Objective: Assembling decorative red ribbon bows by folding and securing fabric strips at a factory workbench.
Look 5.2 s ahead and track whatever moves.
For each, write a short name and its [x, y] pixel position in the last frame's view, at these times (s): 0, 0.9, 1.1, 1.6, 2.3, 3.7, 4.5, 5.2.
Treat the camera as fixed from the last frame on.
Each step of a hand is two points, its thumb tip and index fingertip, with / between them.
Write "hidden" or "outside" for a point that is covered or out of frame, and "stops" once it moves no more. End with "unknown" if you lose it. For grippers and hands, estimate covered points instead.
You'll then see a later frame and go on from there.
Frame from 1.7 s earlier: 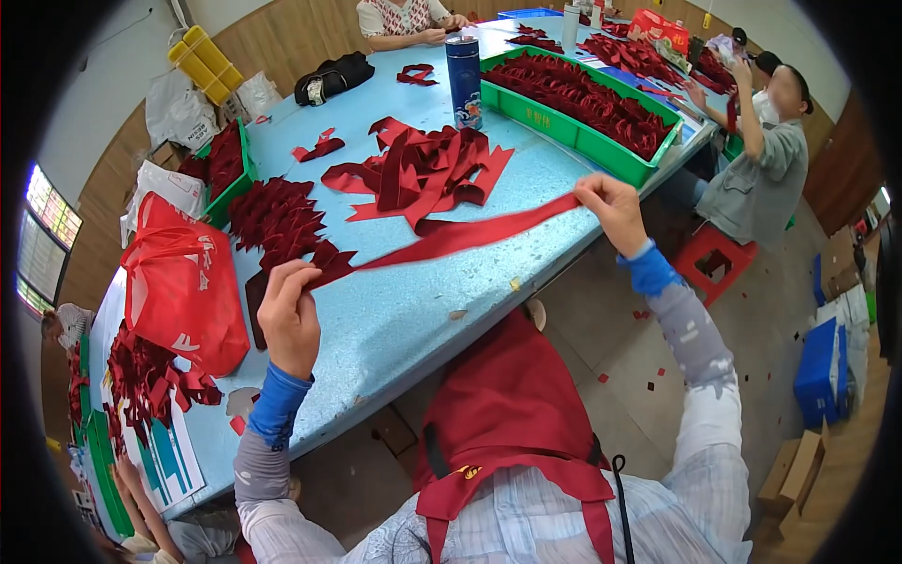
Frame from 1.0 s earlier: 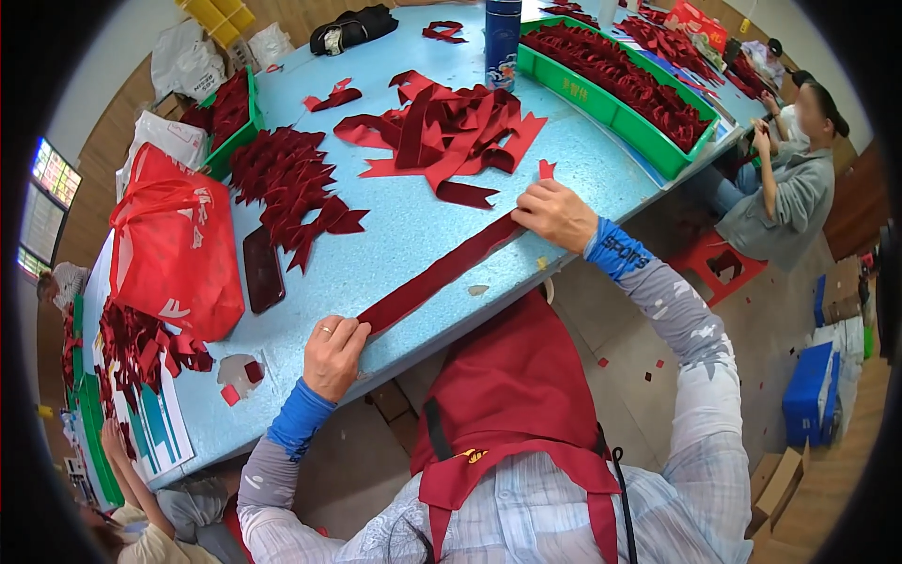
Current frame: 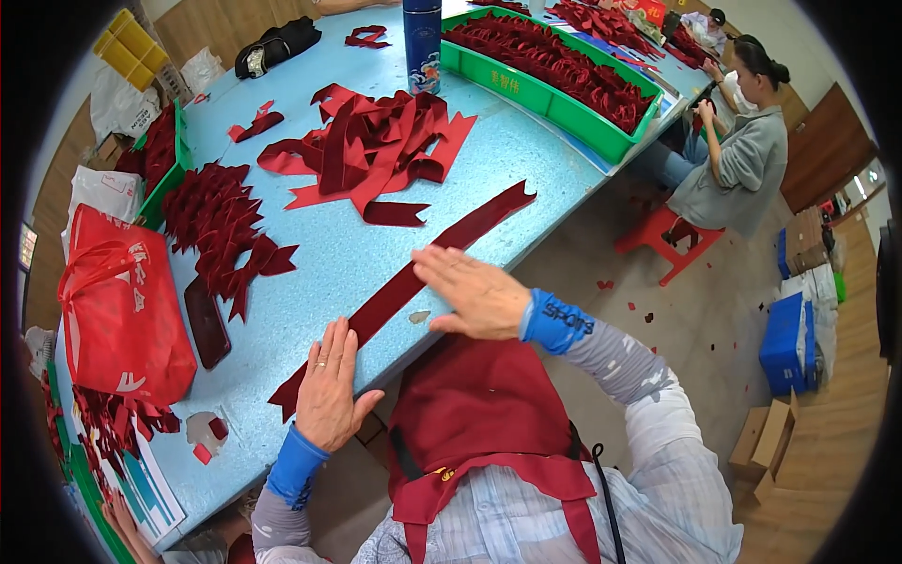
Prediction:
dark red velvet ribbon strip: [402, 288] [402, 288] [402, 288] [402, 288] [402, 288] [402, 288] [428, 305] [408, 239]
left hand: [375, 396]/[350, 333] [362, 414]/[305, 354] [400, 389]/[362, 326] [381, 409]/[348, 347] [382, 402]/[348, 343] [340, 447]/[319, 419] [413, 460]/[423, 439] [368, 306]/[365, 260]
right hand: [435, 322]/[422, 265] [446, 297]/[430, 239] [396, 364]/[375, 309] [497, 215]/[502, 183] [435, 309]/[432, 257] [395, 355]/[370, 302] [381, 398]/[368, 380] [401, 253]/[366, 249]

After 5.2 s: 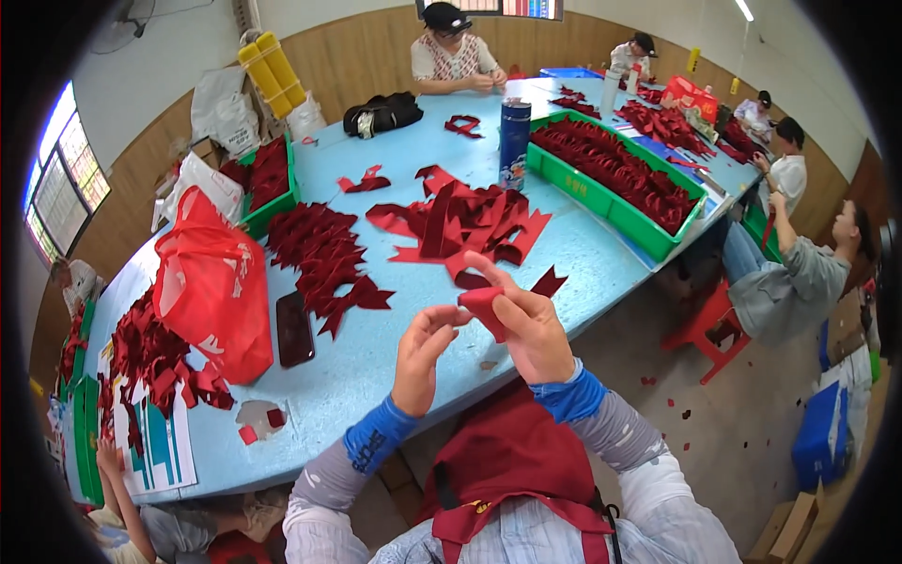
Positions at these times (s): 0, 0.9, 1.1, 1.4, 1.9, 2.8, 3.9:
dark red velvet ribbon strip: [485, 307] [447, 314] [430, 304] [418, 285] [456, 294] [446, 326] [422, 379]
left hand: [457, 340]/[460, 308] [475, 310]/[488, 303] [459, 286]/[473, 274] [451, 257]/[464, 242] [488, 275]/[491, 242] [440, 305]/[440, 302] [414, 360]/[409, 354]
right hand: [496, 300]/[471, 295] [509, 339]/[500, 330] [545, 366]/[537, 379] [602, 537]/[577, 539] [602, 358]/[597, 346] [505, 343]/[506, 344] [434, 368]/[432, 355]

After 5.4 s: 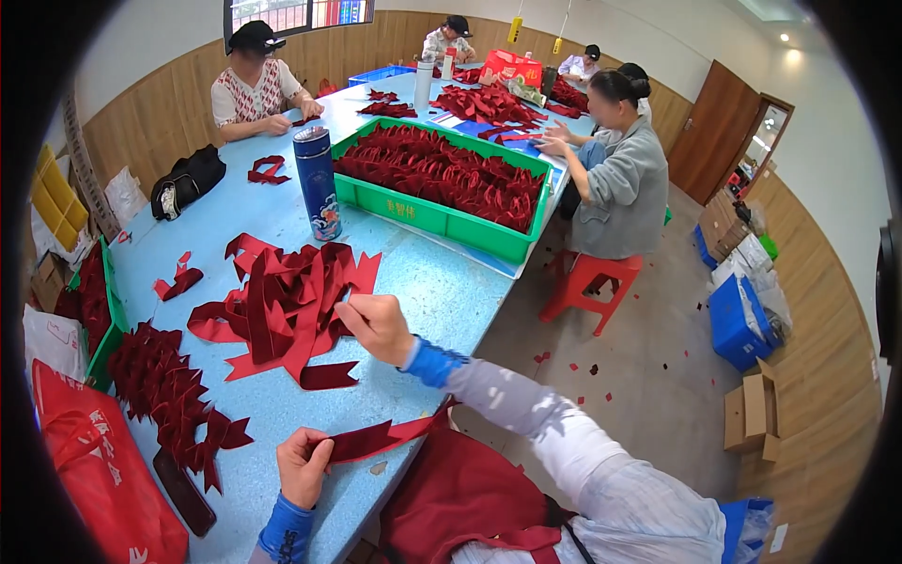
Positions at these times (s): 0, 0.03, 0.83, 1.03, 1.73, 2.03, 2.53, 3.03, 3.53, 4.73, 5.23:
left hand: [329, 443]/[330, 446] [329, 443]/[330, 446] [325, 450]/[324, 454] [322, 447]/[321, 451] [327, 443]/[327, 446] [329, 450]/[329, 452] [332, 445]/[332, 447] [333, 448]/[333, 450] [337, 451]/[338, 450] [332, 445]/[332, 443] [310, 469]/[311, 460]
right hand: [342, 314]/[357, 322] [332, 307]/[347, 317] [358, 274]/[355, 304] [354, 273]/[352, 301] [357, 277]/[355, 305] [357, 283]/[356, 312] [362, 284]/[361, 314] [362, 282]/[359, 312] [364, 279]/[361, 308] [236, 548]/[198, 511] outside

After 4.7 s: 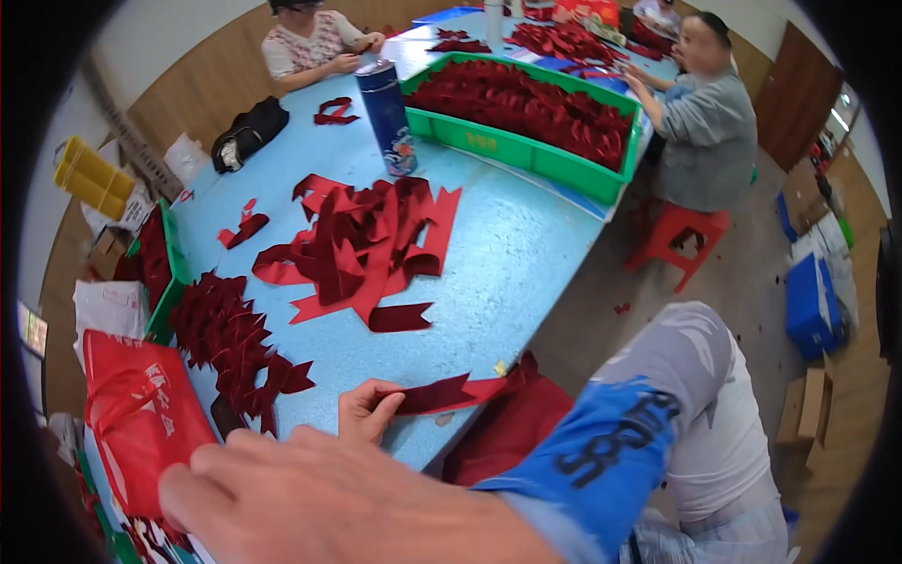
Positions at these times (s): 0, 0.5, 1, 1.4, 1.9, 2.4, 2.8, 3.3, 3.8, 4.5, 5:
dark red velvet ribbon strip: [440, 395] [464, 402] [450, 424] [464, 450] [474, 462] [470, 459] [472, 457] [474, 458] [476, 455] [476, 453] [484, 444]
left hand: [410, 394]/[411, 391] [382, 424]/[384, 415] [435, 422]/[437, 419] [452, 453]/[454, 450] [460, 463]/[464, 456] [458, 455]/[461, 450] [459, 453]/[462, 452] [462, 450]/[466, 447] [459, 449]/[460, 448] [461, 449]/[462, 443] [473, 447]/[476, 444]
right hand: [272, 534]/[232, 493] outside [459, 434]/[460, 411] [467, 464]/[468, 443] [474, 477]/[479, 463] [478, 470]/[484, 456] unknown

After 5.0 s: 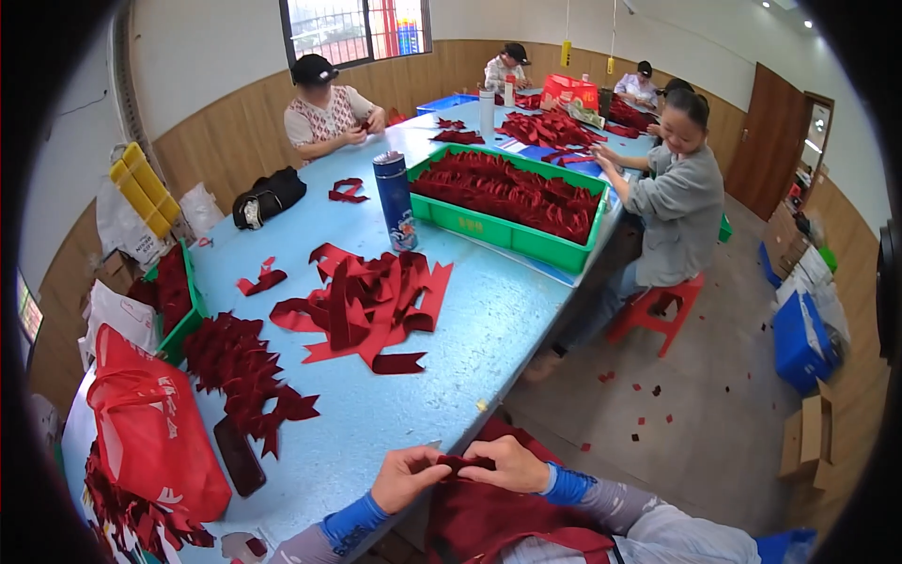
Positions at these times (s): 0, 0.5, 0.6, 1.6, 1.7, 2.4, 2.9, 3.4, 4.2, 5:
dark red velvet ribbon strip: [457, 464] [454, 468] [452, 469] [461, 459] [454, 462] [448, 451] [446, 467] [443, 486] stops
left hand: [446, 466]/[450, 465] [443, 470]/[447, 466] [443, 471]/[447, 467] [442, 457]/[448, 454] [439, 460]/[446, 455] [421, 445]/[424, 445] [418, 458]/[418, 457] [427, 481]/[430, 477] stops
right hand: [462, 473]/[466, 461] [462, 477]/[466, 465] [460, 477]/[463, 464] [471, 465]/[475, 453] [465, 469]/[468, 455] [477, 445]/[482, 436] [481, 456]/[481, 445] [460, 477]/[447, 469] [460, 476]/[455, 468] [453, 470]/[452, 464]

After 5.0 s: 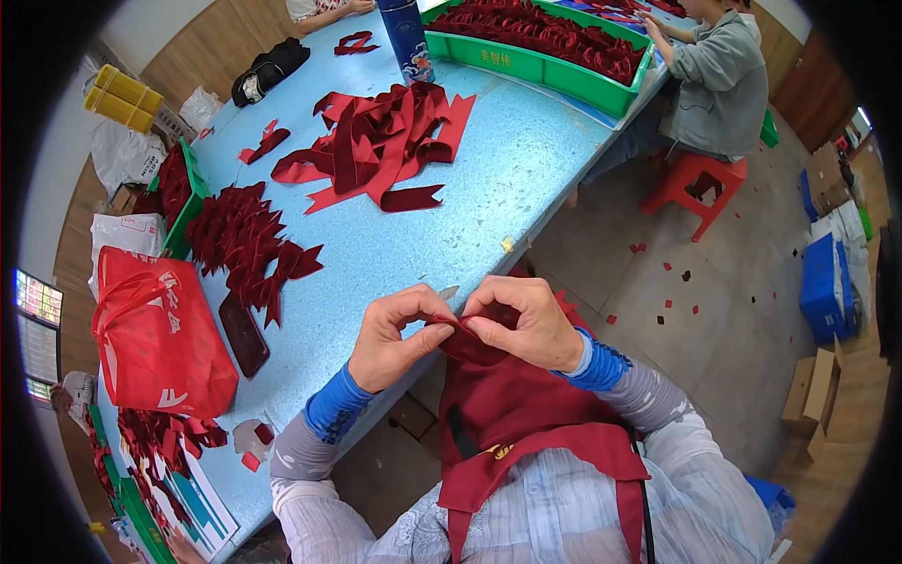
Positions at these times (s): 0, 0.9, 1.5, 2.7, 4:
dark red velvet ribbon strip: [465, 336] [459, 324] stops

